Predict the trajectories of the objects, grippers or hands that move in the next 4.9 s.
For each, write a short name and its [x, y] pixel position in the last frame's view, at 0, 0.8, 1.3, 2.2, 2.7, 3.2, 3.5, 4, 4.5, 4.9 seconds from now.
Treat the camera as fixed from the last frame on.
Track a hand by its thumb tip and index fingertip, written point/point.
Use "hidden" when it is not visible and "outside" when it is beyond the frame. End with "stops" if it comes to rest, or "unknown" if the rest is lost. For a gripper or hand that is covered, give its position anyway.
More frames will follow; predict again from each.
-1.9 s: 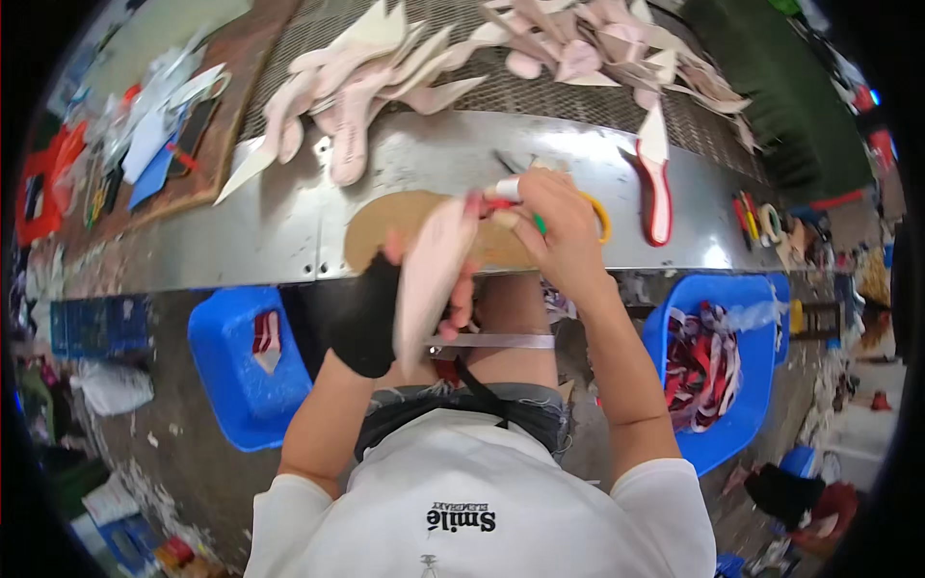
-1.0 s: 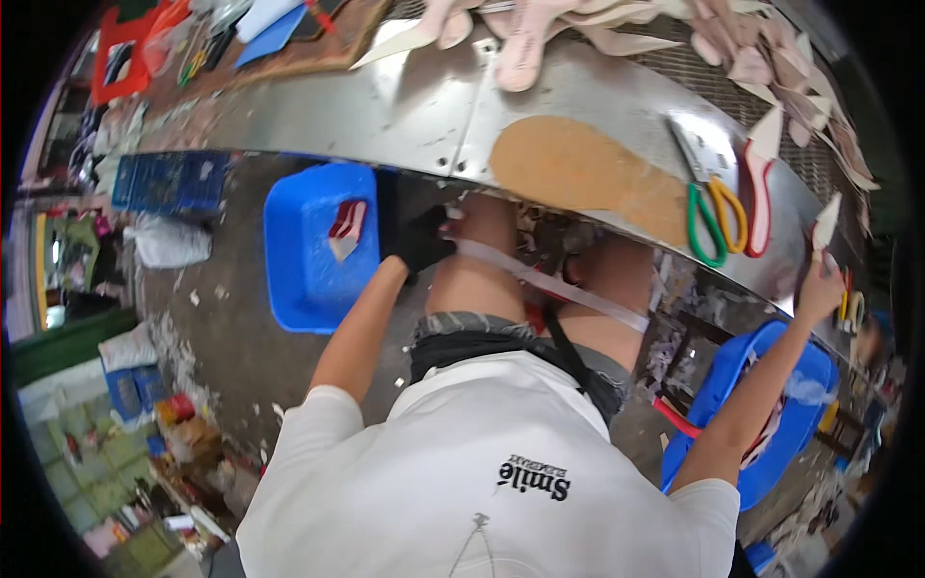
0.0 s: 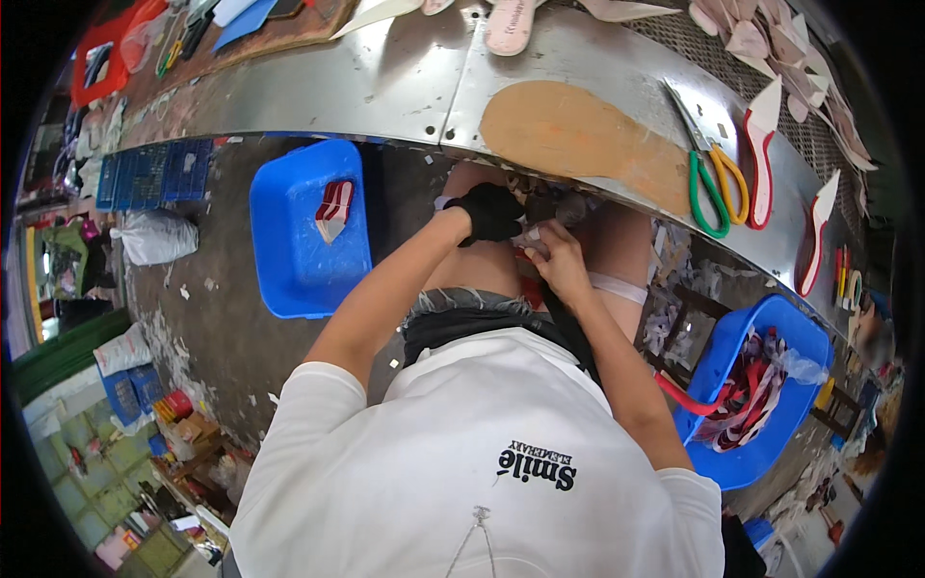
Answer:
red and pink binding strip: [528, 238] [530, 264] [466, 275] [452, 234] [583, 233] [549, 217] [543, 247] [477, 251] [546, 259] [538, 256]
clear plastic backing film: hidden hidden [715, 331] [704, 285] [647, 246] [703, 275] [633, 244] [720, 335] [640, 321] [641, 308]
left hand: [510, 230]/[510, 220] [542, 250]/[537, 254] [305, 215]/[309, 220] [232, 236]/[241, 238] [587, 251]/[592, 222] [529, 227]/[529, 230] [520, 256]/[515, 266] [440, 297]/[439, 299] [528, 277]/[542, 254] [524, 288]/[525, 272]
right hand: [533, 251]/[536, 235] [556, 284]/[559, 273] [801, 367]/[801, 356] [748, 303]/[759, 290] [637, 258]/[646, 244] [744, 298]/[758, 288] [652, 261]/[658, 256] [797, 325]/[805, 322] [629, 331]/[639, 317] [636, 316]/[636, 309]

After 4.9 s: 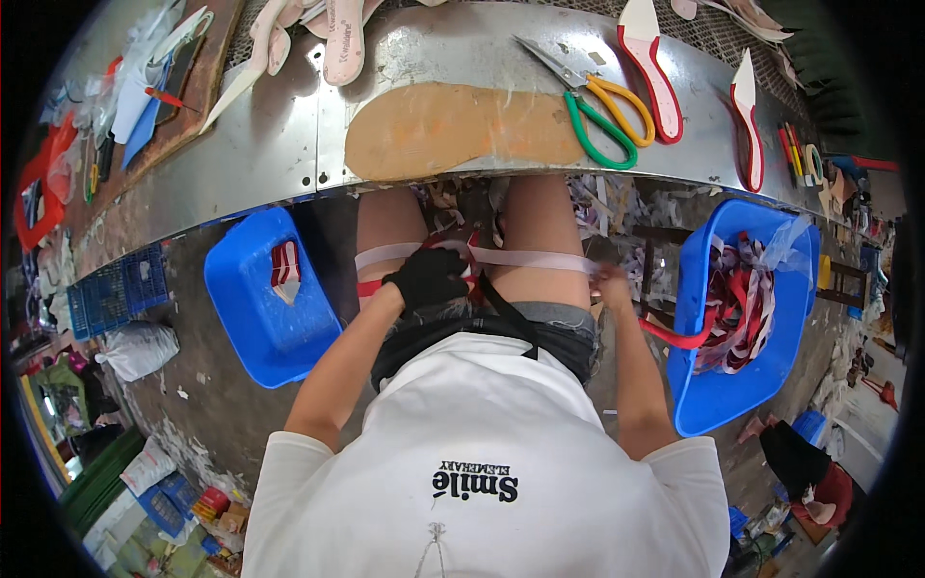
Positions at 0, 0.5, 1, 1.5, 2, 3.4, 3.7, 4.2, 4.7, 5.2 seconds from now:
red-edged pointed insole: [646, 62] [646, 62] [646, 62] [646, 62] [646, 62] [646, 62] [646, 62] [646, 62] [646, 62] [693, 73]
red and pink binding strip: [470, 253] [463, 239] [548, 232] [442, 199] [430, 172] [560, 236] [499, 183] [378, 376] [363, 326] [425, 217]
clear plastic backing film: [600, 263] [611, 323] [588, 256] [735, 246] hidden hidden hidden hidden hidden hidden
red and pink binding strip: hidden hidden hidden hidden hidden [607, 240] [633, 249] [689, 325] hidden hidden
left hand: [465, 288]/[462, 272] [449, 251]/[455, 259] [549, 264]/[561, 204] [452, 216]/[471, 199] [388, 208]/[440, 213] [555, 233]/[575, 197] [413, 181]/[426, 176] [110, 356]/[112, 343] [121, 298]/[109, 275] [427, 197]/[416, 150]
right hand: [597, 273]/[596, 265] [621, 344]/[618, 346] [631, 284]/[613, 280] [694, 247]/[705, 235] [442, 226]/[441, 178] [625, 243]/[620, 200] [691, 233]/[689, 206] [790, 266]/[788, 264] [702, 149]/[713, 138] [688, 107]/[701, 92]

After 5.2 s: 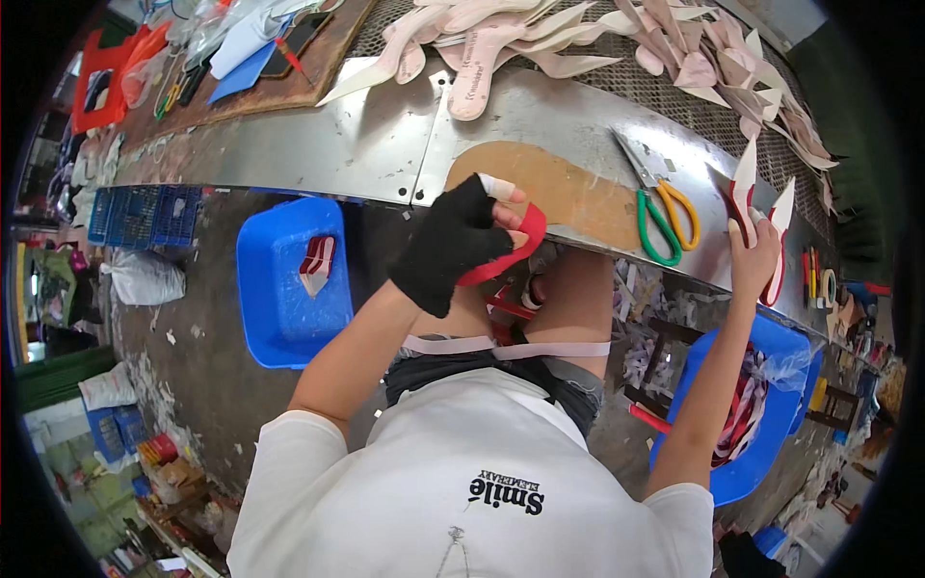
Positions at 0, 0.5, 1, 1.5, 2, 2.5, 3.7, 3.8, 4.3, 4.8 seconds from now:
green and yellow scissors: [650, 188] [657, 209] [600, 321] [583, 328] [675, 227] [680, 168] stops
red and pink binding strip: [506, 260] [522, 257] [527, 252] [531, 282] [526, 284] [510, 258] [590, 254] [593, 265] [577, 262] [566, 234]
pale pink pointed insole: [384, 66] [384, 66] [384, 66] [384, 66] [384, 66] [384, 66] [532, 160] [523, 170] stops
left hand: [514, 244]/[515, 201] [503, 255]/[527, 213] [512, 264]/[518, 217] [513, 290]/[521, 257] [520, 290]/[529, 264] [480, 90]/[470, 61] [551, 203]/[590, 164] [552, 207]/[586, 164] [501, 159]/[498, 128] [511, 164]/[502, 136]
right hand: [731, 223]/[745, 211] [668, 249]/[676, 225] [594, 352]/[616, 326] [581, 357]/[603, 327] [674, 266]/[692, 249] [691, 215]/[680, 197] [620, 210]/[620, 201] [614, 216]/[616, 206] [650, 173]/[649, 159] [536, 143]/[549, 146]

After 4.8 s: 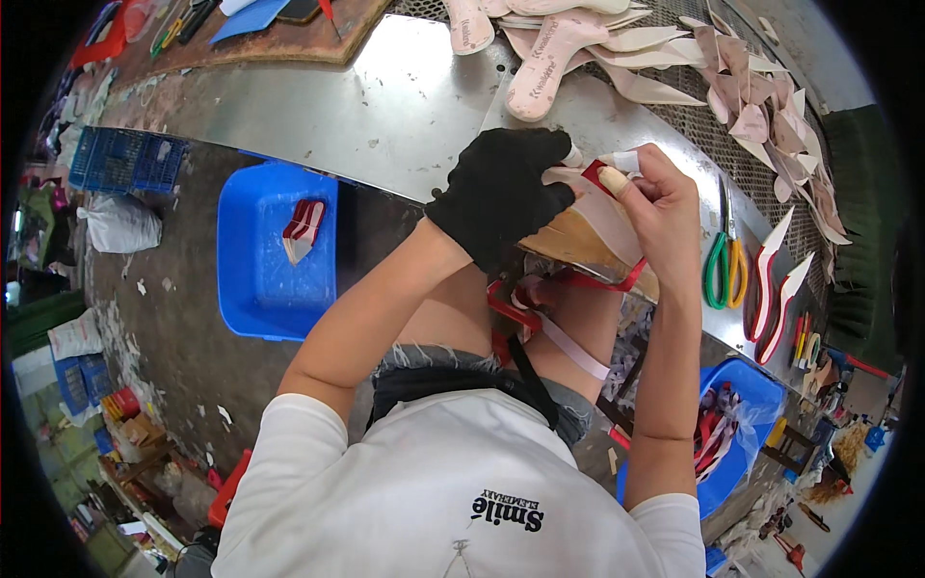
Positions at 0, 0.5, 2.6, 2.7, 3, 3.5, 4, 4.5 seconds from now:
red and pink binding strip: [614, 282] [611, 280] [637, 248] [637, 249] [619, 252] [622, 264] [636, 263] [589, 271]
pale pink pointed insole: [585, 195] [587, 205] [618, 245] [618, 246] [600, 241] [583, 233] [572, 203] [568, 272]
left hand: [573, 190]/[568, 155] [568, 189]/[578, 168] [602, 241]/[620, 233] [604, 246]/[622, 235] [586, 226]/[607, 209] [559, 222]/[582, 201] [598, 244]/[625, 217] [541, 278]/[538, 243]
right hand: [605, 174]/[617, 181] [602, 185]/[606, 175] [647, 266]/[657, 253] [647, 266]/[658, 252] [635, 277]/[649, 262] [589, 228]/[601, 224] [634, 272]/[650, 259] [637, 257]/[592, 259]

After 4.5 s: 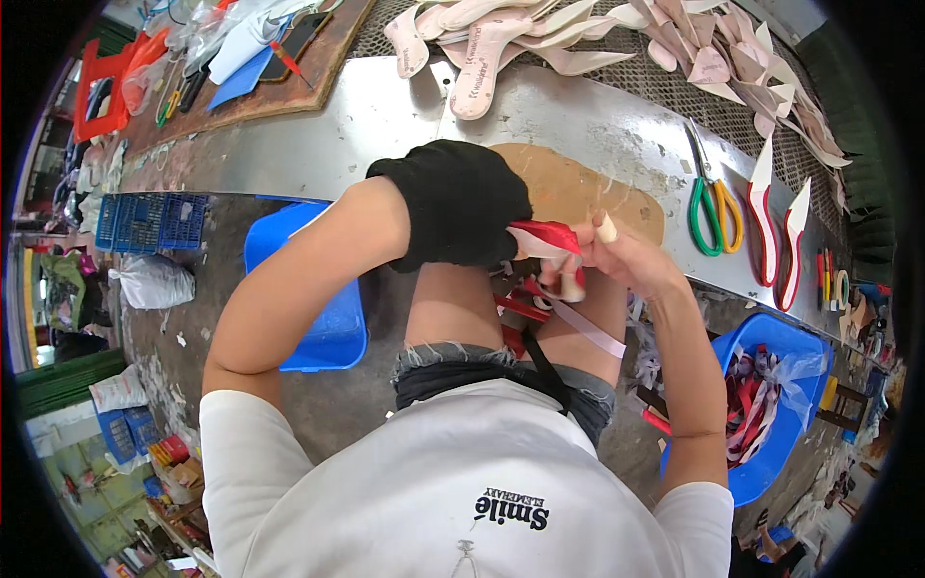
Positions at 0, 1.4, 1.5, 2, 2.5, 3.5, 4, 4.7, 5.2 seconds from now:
green and yellow scissors: [708, 181] [708, 181] [708, 181] [708, 181] [708, 181] [633, 269] [575, 317] [641, 223] [641, 223]
red and pink binding strip: [549, 236] [555, 196] [552, 194] [546, 170] [532, 202] [504, 181] [517, 186] [593, 222] [612, 315]
pale pink pointed insole: [528, 240] [536, 212] [533, 211] [530, 222] [514, 219] [494, 215] [504, 218] [540, 216] [562, 231]
left hand: [500, 249]/[498, 221] [528, 159]/[539, 146] [525, 155]/[538, 150] [561, 191]/[577, 183] [514, 171]/[530, 189] [460, 172]/[495, 184] [471, 178]/[504, 192] [570, 220]/[554, 183] [559, 182]/[559, 189]
right hand: [589, 211]/[557, 226] [569, 229]/[579, 213] [571, 224]/[584, 208] [558, 227]/[557, 207] [586, 229]/[579, 218] [620, 303]/[628, 275] [545, 333]/[575, 305] [612, 220]/[610, 255] [591, 242]/[610, 247]

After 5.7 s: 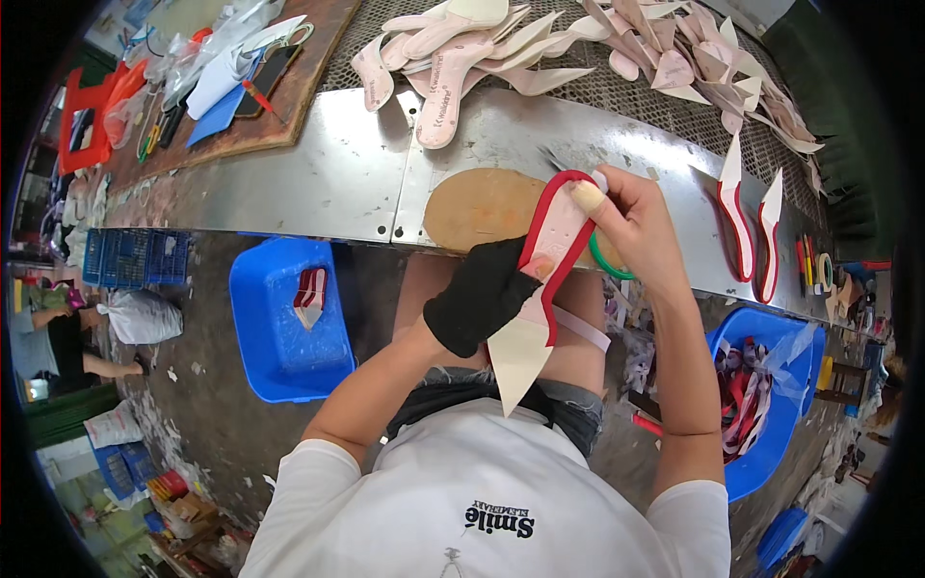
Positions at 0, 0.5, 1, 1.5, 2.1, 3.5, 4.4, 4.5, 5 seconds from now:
red and pink binding strip: [581, 327] [581, 327] [581, 327] [581, 327] [581, 327] [552, 280] [393, 270] [408, 271] [408, 270]
pale pink pointed insole: [539, 282] [537, 283] [546, 298] [535, 255] [549, 247] [647, 156] [727, 206] stops
pale pink pointed insole: [455, 23] [455, 23] [455, 23] [455, 23] [455, 23] [455, 23] [455, 23] [455, 23] [405, 26]
left hand: [549, 261]/[545, 264] [551, 269]/[544, 267] [561, 267]/[585, 284] [538, 270]/[543, 205] [534, 299]/[530, 270] [460, 214]/[516, 211] [315, 182]/[336, 180] [337, 182]/[353, 180] [355, 190]/[371, 190]
right hand: [582, 184]/[590, 211] [567, 198]/[578, 195] [603, 188]/[569, 182] [564, 227]/[559, 222] [592, 173]/[613, 136] [654, 218]/[663, 196] [505, 101]/[508, 96] [418, 77]/[433, 61] [407, 66]/[413, 49]

